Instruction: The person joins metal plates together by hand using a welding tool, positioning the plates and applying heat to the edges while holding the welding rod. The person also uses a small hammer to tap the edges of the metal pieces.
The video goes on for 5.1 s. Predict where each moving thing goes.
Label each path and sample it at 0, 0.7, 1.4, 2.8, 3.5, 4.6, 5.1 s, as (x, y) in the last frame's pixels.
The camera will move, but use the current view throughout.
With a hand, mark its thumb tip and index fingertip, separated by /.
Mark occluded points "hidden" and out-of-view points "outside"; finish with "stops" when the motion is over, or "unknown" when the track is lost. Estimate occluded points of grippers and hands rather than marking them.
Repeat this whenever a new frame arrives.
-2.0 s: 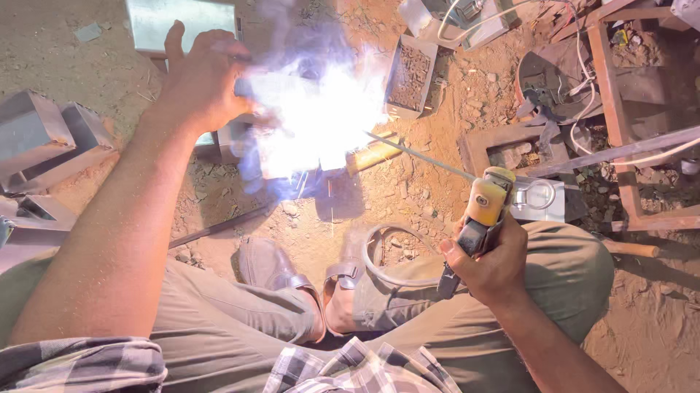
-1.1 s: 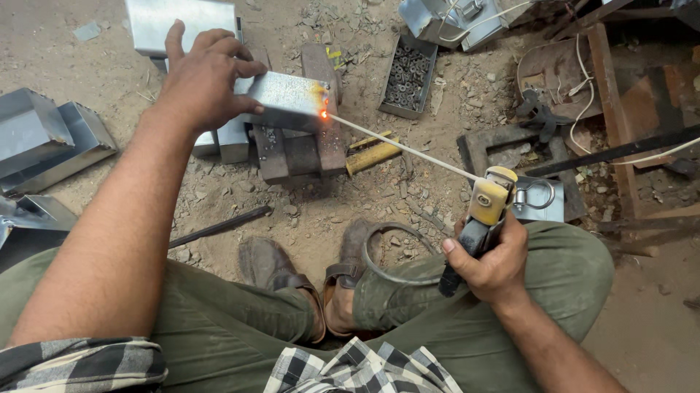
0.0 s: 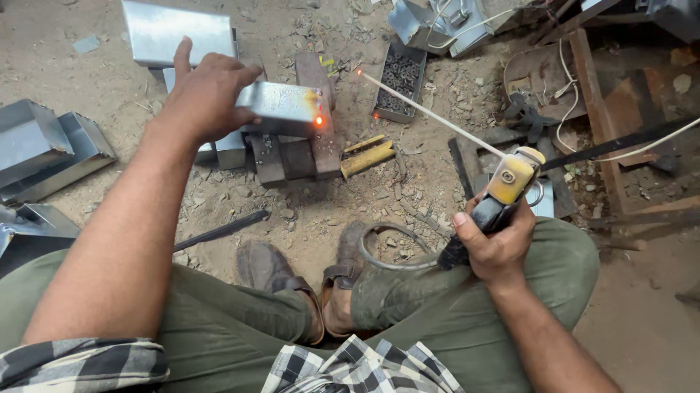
yellow and black electrode holder with welding rod: (502, 193) (497, 196) (494, 192) (485, 195) (476, 201) (484, 195) (467, 200)
open galvanized sheet metal box: (271, 108) (275, 132) (274, 99) (276, 113) (282, 108) (284, 100) (286, 101)
left hand: (257, 127)/(262, 79) (272, 171)/(266, 161) (240, 111)/(236, 109) (287, 97)/(288, 80) (261, 121)/(270, 74) (265, 105)/(280, 69) (270, 117)/(281, 75)
right hand: (459, 216)/(481, 201) (454, 217)/(479, 203) (453, 217)/(477, 202) (445, 218)/(468, 205) (437, 222)/(464, 205) (438, 217)/(462, 203) (430, 220)/(454, 202)

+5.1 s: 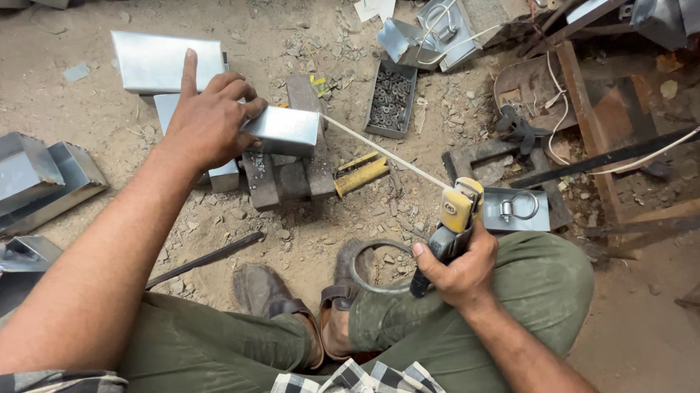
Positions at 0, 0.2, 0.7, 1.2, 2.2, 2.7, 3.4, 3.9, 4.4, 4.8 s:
yellow and black electrode holder with welding rod: (454, 222) (457, 220) (455, 220) (454, 220) (455, 217) (458, 219) (469, 213) (458, 217) stops
open galvanized sheet metal box: (271, 129) (272, 127) (269, 126) (268, 128) (269, 126) (272, 123) (261, 128) (263, 120) (257, 123) (257, 123)
left hand: (255, 146)/(265, 104) (258, 146)/(264, 104) (254, 146)/(264, 103) (254, 147)/(263, 104) (253, 145)/(263, 105) (253, 142)/(264, 104) (246, 146)/(255, 109) (246, 136)/(258, 102) (329, 222)/(313, 180) (424, 336)/(414, 275)

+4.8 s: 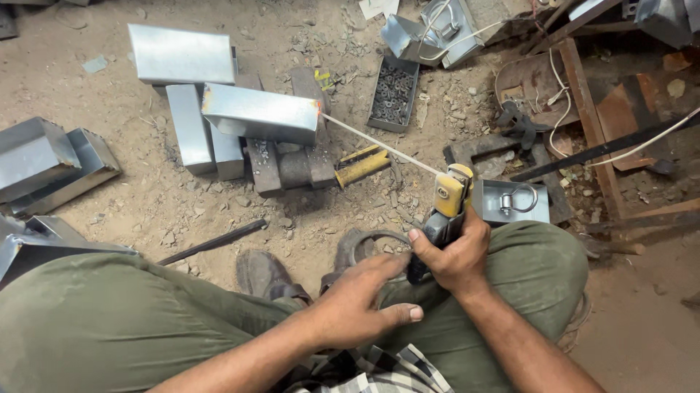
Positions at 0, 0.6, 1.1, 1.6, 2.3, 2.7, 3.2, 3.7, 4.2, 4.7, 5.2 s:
yellow and black electrode holder with welding rod: (448, 207) (449, 208) (449, 209) (454, 212) (452, 217) (456, 216) (456, 218) (452, 220) (462, 216) (469, 206) (471, 197)
left hand: (418, 319)/(409, 262) (418, 322)/(410, 261) (419, 324)/(413, 265) (418, 329)/(411, 265) (417, 329)/(414, 268) (418, 330)/(418, 270) (414, 332)/(415, 270) (417, 332)/(416, 274) (416, 330)/(417, 263) (406, 332)/(410, 271) (278, 146)/(277, 83)
right hand: (414, 232)/(436, 209) (415, 233)/(438, 210) (416, 234)/(437, 216) (420, 236)/(441, 219) (418, 242)/(437, 225) (421, 244)/(438, 219) (421, 243)/(441, 226) (418, 245)/(440, 227) (426, 240)/(447, 216) (431, 230)/(455, 214) (430, 220)/(456, 207)

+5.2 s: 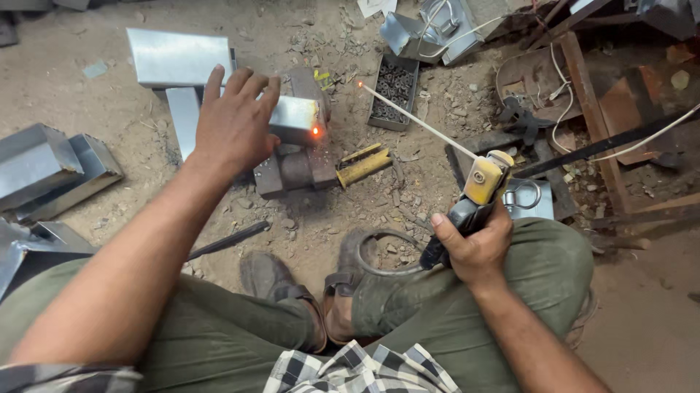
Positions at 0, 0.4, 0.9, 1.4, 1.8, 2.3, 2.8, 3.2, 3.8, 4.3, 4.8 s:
yellow and black electrode holder with welding rod: (477, 193) (476, 188) (490, 187) (492, 185) (490, 183) (487, 182) (487, 183) (489, 184) (488, 184) (474, 185) (478, 186)
open galvanized sheet metal box: (271, 115) (269, 120) (298, 123) (295, 130) (295, 135) (294, 137) (266, 132) (269, 120) (264, 127) (263, 130) (272, 114)
left hand: (280, 143)/(278, 79) (253, 131)/(266, 103) (277, 154)/(265, 104) (265, 160)/(265, 110) (264, 158)/(266, 112) (264, 159)/(265, 116) (258, 151)/(264, 113) (264, 140)/(268, 117) (270, 141)/(268, 152) (254, 100)/(262, 96) (259, 101)/(254, 110)
right hand: (435, 216)/(461, 203) (436, 212)/(463, 198) (448, 206)/(473, 196) (448, 204)/(473, 197) (447, 203)/(473, 198) (445, 205)/(469, 203) (445, 204)/(470, 198) (446, 205)/(470, 197) (445, 207)/(468, 202) (434, 211)/(458, 200) (435, 211)/(460, 198)

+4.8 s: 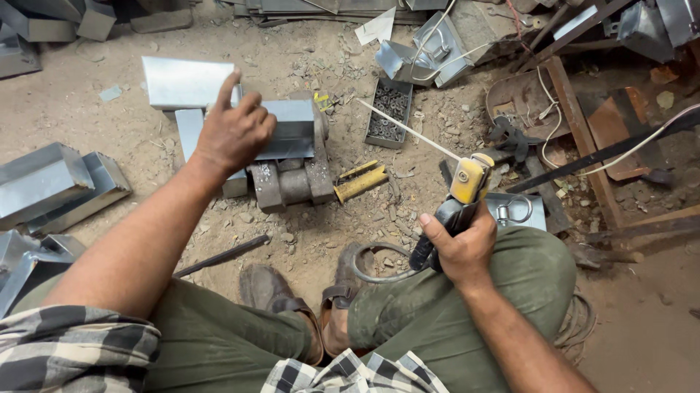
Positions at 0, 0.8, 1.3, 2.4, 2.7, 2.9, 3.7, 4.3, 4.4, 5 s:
yellow and black electrode holder with welding rod: (463, 193) (440, 207) (451, 208) (447, 210) (447, 210) (445, 210) (445, 212) (443, 210) (450, 203) (455, 211)
left hand: (262, 117)/(258, 126) (279, 181)/(282, 137) (273, 182)/(282, 139) (388, 267)/(378, 214) (418, 313)/(414, 267) (417, 311)/(413, 267) (417, 315)/(410, 281) (417, 314)/(412, 276) (417, 314)/(415, 267) (412, 310)/(416, 259)
right hand: (423, 217)/(447, 205) (410, 231)/(432, 209) (419, 230)/(440, 213) (416, 233)/(439, 216) (417, 232)/(438, 208) (415, 233)/(437, 208) (415, 233)/(436, 207) (415, 233)/(436, 212) (420, 230)/(437, 217) (420, 233)/(443, 212)

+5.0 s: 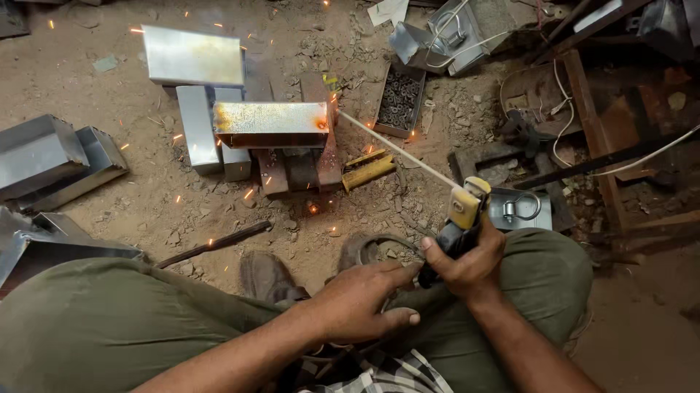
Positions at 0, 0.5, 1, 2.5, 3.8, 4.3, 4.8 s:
yellow and black electrode holder with welding rod: (463, 218) (448, 221) (457, 216) (463, 219) (454, 210) (463, 189) (458, 193)
left hand: (413, 322)/(419, 267) (411, 324)/(412, 280) (412, 327)/(415, 278) (410, 327)/(417, 269) (407, 323)/(412, 268) (415, 325)/(416, 249) (415, 323)/(414, 253)
right hand: (424, 239)/(449, 219) (416, 244)/(440, 214) (423, 240)/(444, 223) (426, 240)/(450, 225) (419, 236)/(443, 221) (426, 216)/(450, 203) (423, 217)/(446, 205)

